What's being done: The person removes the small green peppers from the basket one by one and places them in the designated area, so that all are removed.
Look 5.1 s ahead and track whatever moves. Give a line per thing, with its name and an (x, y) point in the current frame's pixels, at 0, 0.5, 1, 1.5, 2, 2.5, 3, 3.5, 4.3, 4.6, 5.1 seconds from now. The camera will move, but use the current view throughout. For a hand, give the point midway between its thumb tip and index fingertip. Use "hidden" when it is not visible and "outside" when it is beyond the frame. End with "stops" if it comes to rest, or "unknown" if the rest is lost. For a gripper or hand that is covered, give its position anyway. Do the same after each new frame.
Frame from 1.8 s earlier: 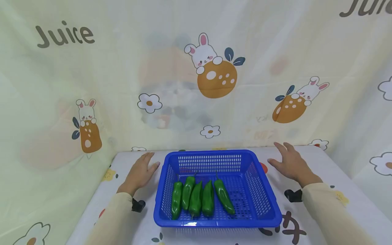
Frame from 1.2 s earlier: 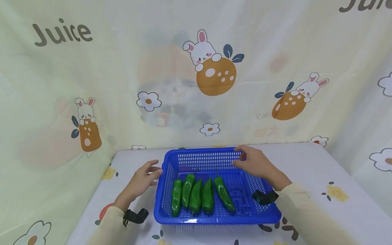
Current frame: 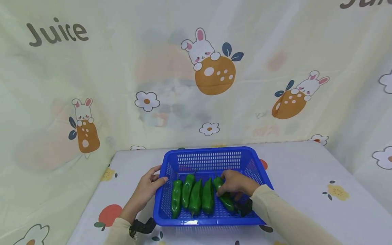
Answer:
small green pepper: (224, 195) (226, 195) (228, 186) (238, 177) (246, 170) (259, 166) (271, 166) (275, 171) (277, 178) stops
right hand: (225, 185) (225, 185) (228, 174) (237, 164) (247, 160) (258, 156) (272, 155) (277, 162) (279, 168) stops

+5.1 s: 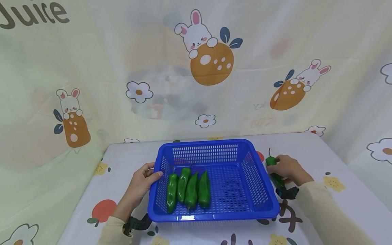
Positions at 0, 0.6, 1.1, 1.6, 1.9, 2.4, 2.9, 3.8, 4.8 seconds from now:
small green pepper: (204, 190) (204, 190) (204, 190) (204, 190) (204, 190) (204, 190) (205, 189) (208, 188) (218, 172)
right hand: (277, 164) (276, 160) (270, 145) (244, 140) (226, 153) (215, 170) (212, 182) (211, 182) (220, 165)

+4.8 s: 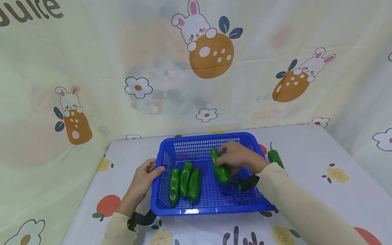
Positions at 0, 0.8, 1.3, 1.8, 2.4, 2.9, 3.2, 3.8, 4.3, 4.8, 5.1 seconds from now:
small green pepper: (220, 167) (231, 159) (239, 155) (248, 151) (258, 148) (269, 148) (275, 148) (280, 150) (285, 152) (288, 154) (289, 156)
right hand: (222, 160) (231, 151) (239, 147) (248, 142) (258, 139) (269, 139) (276, 139) (284, 141) (288, 144) (291, 146) (293, 148)

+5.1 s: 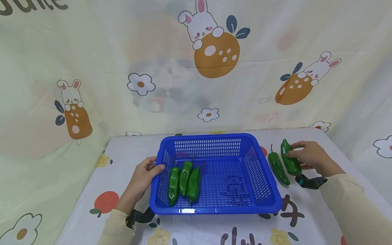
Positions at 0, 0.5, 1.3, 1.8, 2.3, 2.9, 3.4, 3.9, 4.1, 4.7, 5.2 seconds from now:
right hand: (294, 151) (294, 154) (293, 157) (293, 158) (293, 158) (293, 154) (277, 142) (243, 142) (231, 147) (214, 161) (207, 170)

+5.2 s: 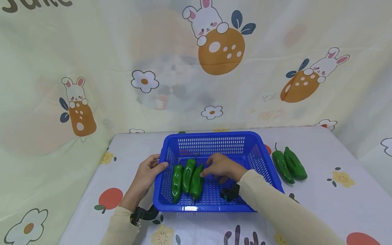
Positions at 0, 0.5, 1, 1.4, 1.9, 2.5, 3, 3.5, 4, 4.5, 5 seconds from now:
small green pepper: (197, 183) (197, 183) (199, 184) (201, 182) (205, 176) (215, 168) (224, 161) (236, 157) (250, 154) (263, 149) (282, 144)
right hand: (210, 168) (207, 175) (206, 175) (206, 171) (208, 166) (217, 158) (226, 151) (238, 145) (251, 142) (265, 137) (283, 134)

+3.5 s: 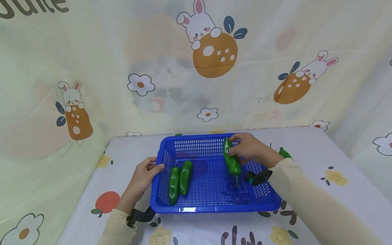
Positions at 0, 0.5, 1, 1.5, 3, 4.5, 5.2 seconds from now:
small green pepper: (232, 157) (245, 155) (258, 149) (276, 144) (299, 153) (299, 159) (300, 160)
right hand: (233, 146) (246, 143) (259, 138) (277, 134) (301, 144) (302, 151) (301, 145)

